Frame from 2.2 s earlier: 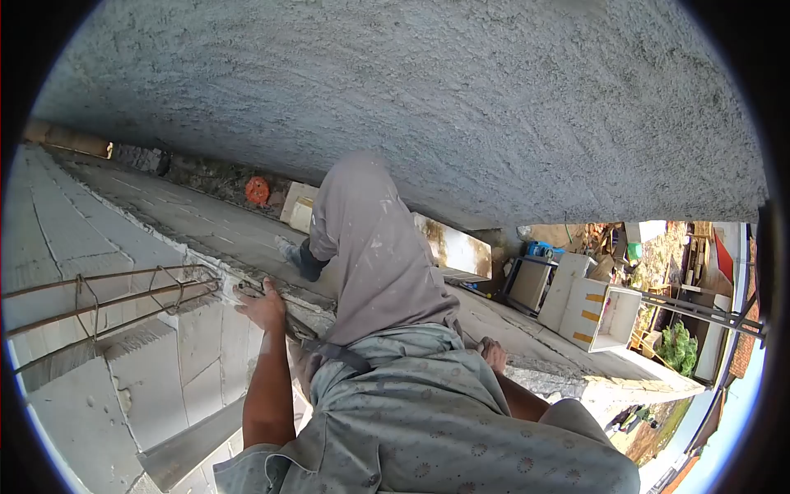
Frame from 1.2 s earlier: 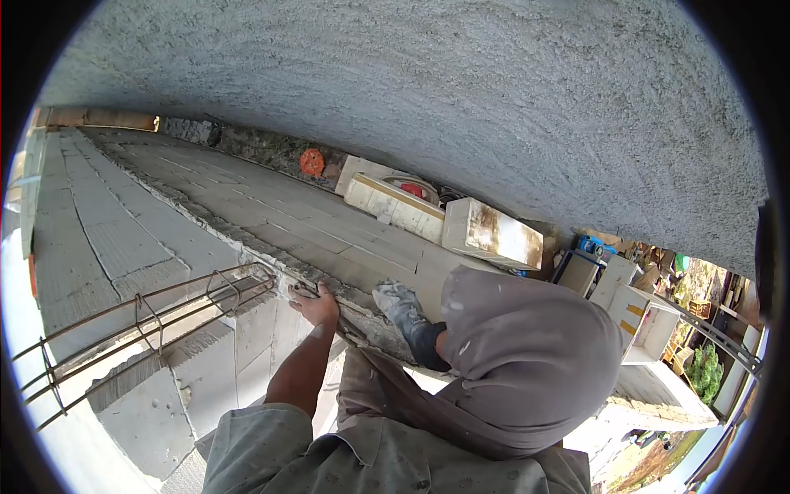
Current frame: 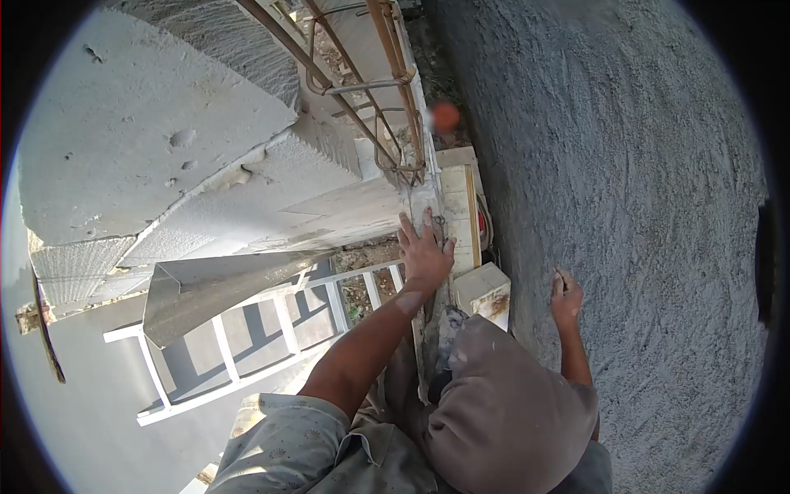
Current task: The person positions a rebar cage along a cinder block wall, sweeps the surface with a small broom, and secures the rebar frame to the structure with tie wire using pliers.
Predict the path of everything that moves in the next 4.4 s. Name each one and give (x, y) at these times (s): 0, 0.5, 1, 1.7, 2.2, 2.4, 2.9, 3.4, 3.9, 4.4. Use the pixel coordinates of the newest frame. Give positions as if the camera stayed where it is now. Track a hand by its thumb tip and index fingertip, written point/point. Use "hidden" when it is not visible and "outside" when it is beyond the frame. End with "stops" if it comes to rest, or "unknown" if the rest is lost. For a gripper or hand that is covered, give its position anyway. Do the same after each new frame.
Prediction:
thin tie wire: (557, 270) (461, 192) (447, 182) (438, 216) (429, 204) (433, 202) (429, 199) (430, 206) (422, 185) (420, 183)
left hand: (451, 242)/(426, 209) (452, 243)/(423, 210) (428, 196)/(423, 193) (426, 207)/(427, 213) (415, 198)/(418, 204) (422, 194)/(425, 200) (411, 200)/(410, 200) (415, 198)/(411, 197) (421, 192)/(424, 186) (420, 189)/(421, 183)
right hand: (557, 278)/(555, 274) (493, 218)/(490, 211) (473, 215)/(470, 206) (450, 231)/(446, 222) (455, 239)/(447, 222) (458, 233)/(451, 213) (460, 240)/(451, 223) (460, 246)/(453, 226) (435, 218)/(432, 195) (429, 213)/(427, 192)

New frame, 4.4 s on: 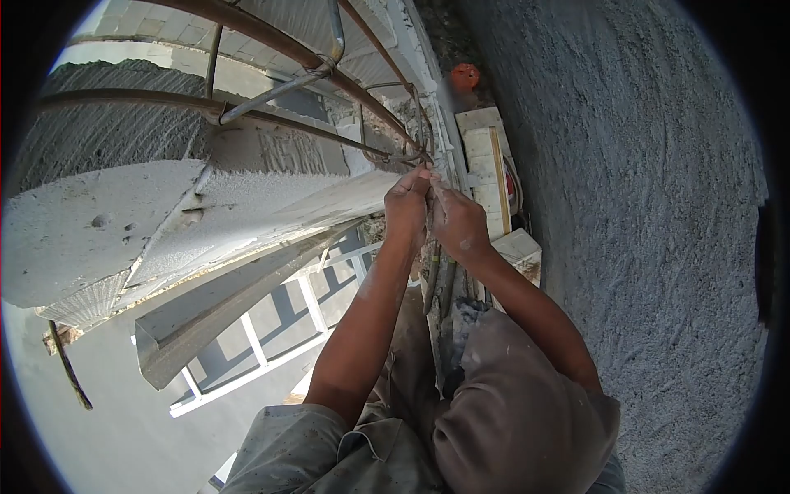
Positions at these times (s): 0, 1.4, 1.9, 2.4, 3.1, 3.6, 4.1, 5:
long metal pliers: (439, 269) (439, 269) (439, 269) (439, 269) (445, 249) (483, 246) (452, 209) (453, 221)
thin tie wire: (426, 167) (418, 169) (429, 168) (417, 193) (420, 176) (423, 173) (424, 220) (415, 177)
left hand: (426, 173)/(429, 165) (406, 184)/(411, 188) (408, 185)/(408, 188) (407, 179)/(411, 184) (421, 172)/(414, 192) (425, 172)/(419, 194) (419, 192)/(422, 184) (431, 188)/(443, 189)
right hand: (438, 202)/(435, 177) (435, 210)/(435, 196) (454, 188)/(449, 178) (428, 232)/(427, 219) (436, 265)/(470, 221) (476, 248)/(462, 226) (472, 231)/(470, 210) (457, 223)/(456, 205)

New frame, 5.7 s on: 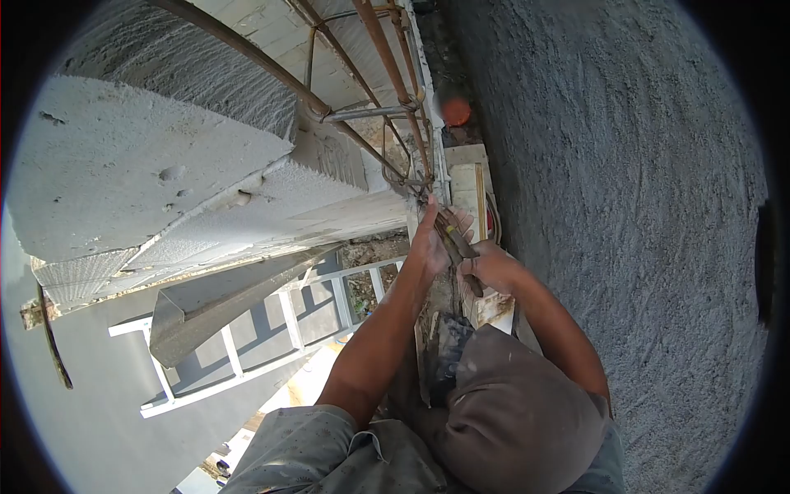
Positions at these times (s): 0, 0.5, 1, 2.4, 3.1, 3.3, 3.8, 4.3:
right hand: (462, 266)/(460, 264) (470, 280)/(481, 217) (474, 254)/(479, 251) (470, 244)/(473, 256) (474, 259)/(476, 266) (473, 260)/(478, 263) (468, 264)/(470, 279) (471, 267)/(475, 266)

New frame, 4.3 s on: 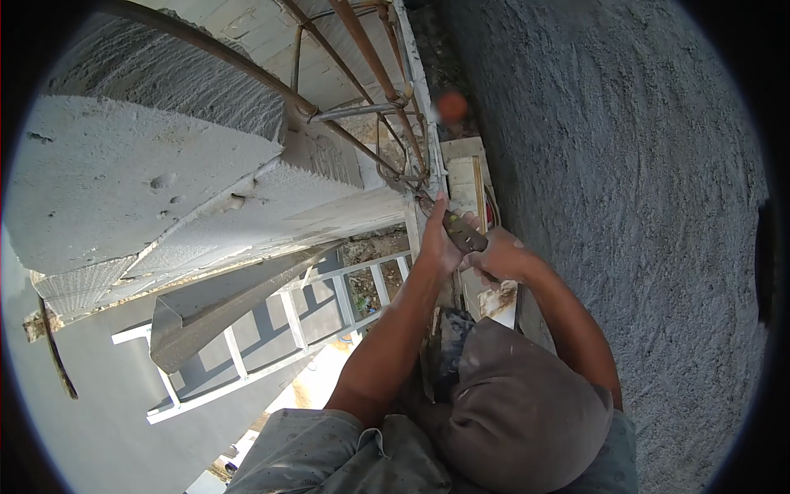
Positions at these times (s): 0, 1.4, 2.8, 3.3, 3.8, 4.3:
long metal pliers: (458, 228) (449, 251) (439, 248) (441, 264) (435, 269) (437, 269)
thin tie wire: (417, 188) (417, 188) (500, 259) (497, 251) (483, 219) (501, 224)
left hand: (444, 198)/(452, 210) (450, 217)/(457, 229) (402, 239)/(410, 230) (415, 241)/(423, 246) (414, 263)/(413, 272) (405, 261)/(405, 276)
right hand: (470, 262)/(475, 260) (446, 280)/(449, 267) (522, 253)/(515, 256) (522, 241)/(513, 244) (497, 244)/(489, 248) (518, 234)/(510, 237)

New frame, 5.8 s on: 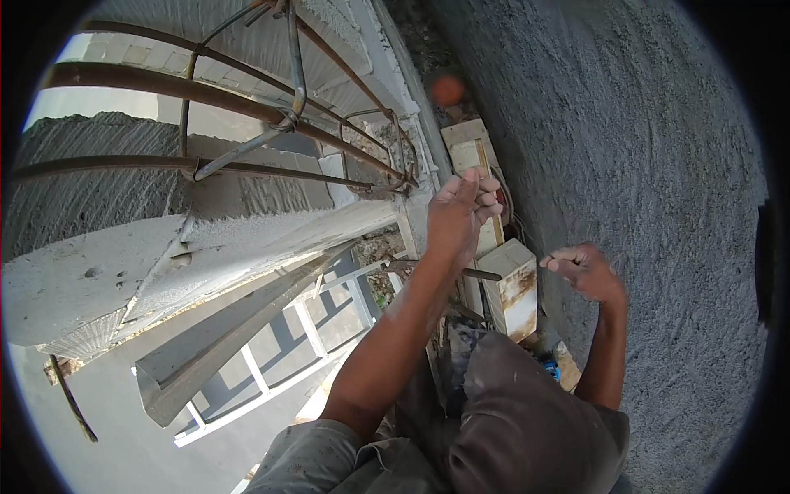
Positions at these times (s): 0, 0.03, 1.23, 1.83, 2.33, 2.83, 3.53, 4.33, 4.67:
thin tie wire: (518, 228) (512, 226) (488, 204) (506, 189) (498, 213) (506, 210) (452, 167) (425, 156) (424, 148)
left hand: (471, 173)/(484, 175) (465, 170)/(477, 173) (470, 187)/(470, 189) (471, 167)/(479, 178) (490, 174)/(489, 178) (497, 186)/(491, 185) (432, 173)/(443, 174) (434, 174)/(441, 172) (427, 160)/(436, 157)
right hand: (563, 247)/(558, 247) (558, 264)/(553, 263) (530, 224)/(515, 208) (532, 216)/(526, 212) (512, 239)/(507, 233) (525, 233)/(516, 219) (481, 166)/(471, 156) (444, 134)/(437, 138) (445, 130)/(434, 132)

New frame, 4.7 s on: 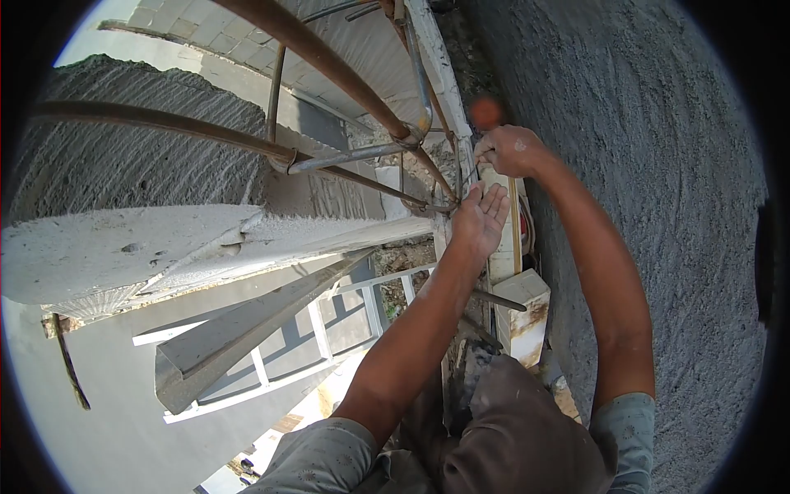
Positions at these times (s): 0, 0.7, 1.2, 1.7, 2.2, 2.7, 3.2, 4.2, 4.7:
right hand: (496, 159)/(485, 159) (485, 151)/(475, 151) (485, 193)/(479, 185) (451, 142)/(451, 147) (428, 143)/(425, 149) (429, 137)/(425, 144) (428, 137)/(430, 156) (443, 141)/(448, 160) (479, 133)/(475, 142)

